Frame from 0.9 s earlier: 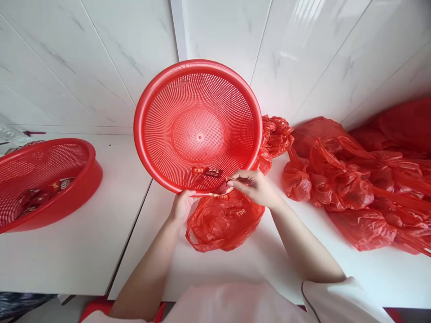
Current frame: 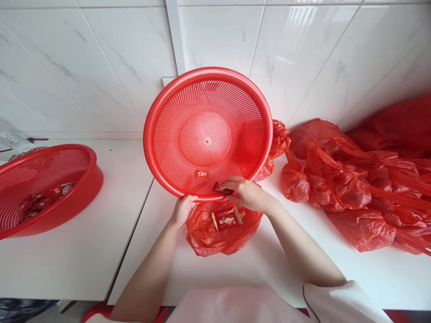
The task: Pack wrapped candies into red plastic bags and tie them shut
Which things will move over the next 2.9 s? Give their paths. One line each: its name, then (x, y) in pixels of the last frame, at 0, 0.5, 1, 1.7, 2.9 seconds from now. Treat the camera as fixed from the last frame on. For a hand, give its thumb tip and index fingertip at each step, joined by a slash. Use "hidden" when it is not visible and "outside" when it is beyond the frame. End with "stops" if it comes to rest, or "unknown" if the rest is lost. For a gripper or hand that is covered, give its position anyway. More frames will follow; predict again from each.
red plastic colander: (207, 135) (202, 133) (203, 132) (210, 131) (190, 128)
dark red and white candy: (222, 188) (231, 194) (215, 205) stops
small red and gold candy: (201, 174) (201, 174) (201, 174) (204, 178) (220, 189)
left hand: (197, 195)/(205, 188) (196, 193)/(204, 188) (197, 193)/(202, 184) (203, 200)/(210, 189) (191, 192)/(198, 183)
right hand: (227, 194)/(216, 189) (236, 190)/(227, 186) (238, 186)/(231, 177) (212, 203)/(206, 179) (222, 190)/(218, 182)

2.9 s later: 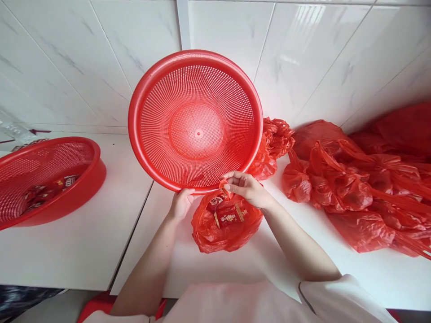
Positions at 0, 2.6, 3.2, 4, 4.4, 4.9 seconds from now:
red plastic colander: (196, 124) outside (18, 215) hidden hidden hidden
red plastic colander: (43, 181) (182, 153) (185, 151) (186, 146) stops
red plastic bag: (226, 223) (226, 223) (226, 223) (227, 210) (267, 194) (237, 208)
left hand: (195, 188)/(201, 179) (170, 173)/(165, 168) (180, 188)/(171, 171) (181, 198)/(183, 203) (239, 186)/(243, 141) (224, 160)/(233, 172)
right hand: (226, 187)/(222, 179) (116, 230)/(119, 208) (98, 230)/(99, 186) (278, 163)/(276, 166) (276, 155)/(270, 155) (253, 176)/(246, 174)

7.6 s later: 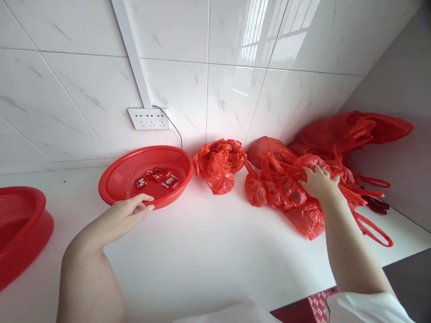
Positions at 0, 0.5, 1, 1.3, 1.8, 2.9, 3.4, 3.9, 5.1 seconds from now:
red plastic bag: (317, 175) (303, 177) (303, 177) (303, 177) (303, 177) (303, 177) (303, 177) (303, 177) hidden
red plastic bag: (220, 176) (218, 173) (232, 161) (201, 181) (177, 170) (168, 192) (226, 191) (206, 213) (179, 231)
ruffled bundle of red bags: (220, 158) (220, 158) (220, 158) (220, 158) (223, 176) (212, 166) stops
right hand: (299, 174)/(304, 163) (223, 168)/(221, 163) (247, 150)/(232, 148) (206, 189)/(201, 165) (217, 177)/(213, 162) (211, 184)/(207, 169) (289, 169)/(296, 187) (235, 196)/(223, 186) (207, 215)/(194, 222)

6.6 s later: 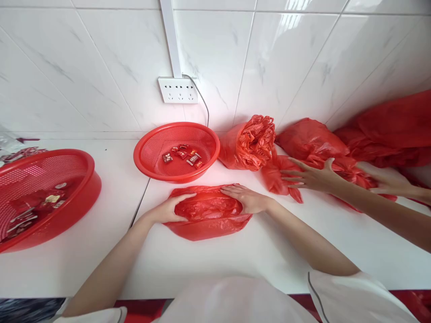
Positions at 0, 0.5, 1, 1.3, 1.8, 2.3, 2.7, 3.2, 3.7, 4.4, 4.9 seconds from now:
red plastic colander: (177, 152) (177, 152) (177, 147) (176, 147) (178, 147) (182, 127) (198, 133) (197, 130) (184, 128) (192, 128) (201, 131)
rolled bundle of red bags: (311, 142) (311, 142) (311, 142) (343, 166) (303, 143) (302, 149) stops
left hand: (191, 217)/(199, 195) (176, 174)/(182, 174) (180, 185)/(182, 178) (180, 185)/(182, 180) (180, 185)/(182, 181) (188, 188)/(191, 184) (195, 192)/(197, 185) (195, 193)/(195, 185) (190, 189)/(193, 183) (192, 191)/(196, 184) (197, 194)/(202, 183)
right hand: (235, 217)/(221, 190) (228, 190)/(219, 181) (257, 150)/(257, 142) (320, 164)/(359, 162) (283, 155)/(285, 153) (238, 158)/(232, 151) (206, 182)/(209, 161) (206, 184)/(204, 176) (215, 180)/(212, 179) (214, 182)/(208, 184) (205, 183)/(201, 173)

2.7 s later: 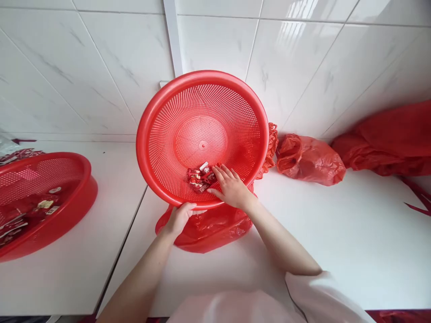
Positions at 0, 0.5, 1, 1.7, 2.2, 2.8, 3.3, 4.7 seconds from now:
red plastic colander: (202, 140) (201, 137) (188, 135) (195, 135) (205, 138) (194, 133) (193, 134) (209, 142)
right hand: (208, 190)/(211, 168) (208, 193)/(206, 183) (218, 190)/(216, 188) (218, 192)/(211, 193) (208, 192)/(203, 181) (217, 182)/(216, 189) (224, 174)/(222, 181) (209, 197)/(203, 187)

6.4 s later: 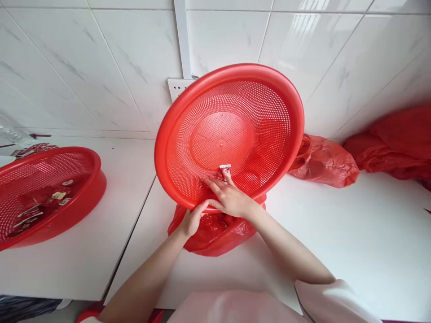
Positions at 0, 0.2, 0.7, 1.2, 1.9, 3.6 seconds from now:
red plastic colander: (228, 138) (205, 131) (181, 124) (214, 133) (180, 132) outside
red plastic colander: (44, 195) (44, 195) (44, 195) (44, 195) (44, 195) (170, 160)
white and red wrapped candy: (226, 172) (226, 172) (226, 172) (217, 181) hidden hidden
dark red wrapped candy: (210, 184) (203, 196) hidden hidden hidden hidden
left hand: (205, 200)/(210, 193) (198, 194)/(204, 187) (186, 187)/(191, 181) (197, 193)/(203, 187) (182, 186)/(187, 184) (147, 180)/(150, 172)
right hand: (207, 201)/(203, 178) (211, 204)/(198, 191) (222, 194)/(220, 196) (215, 197)/(209, 182) (236, 179)/(226, 165) (128, 236)/(125, 219)

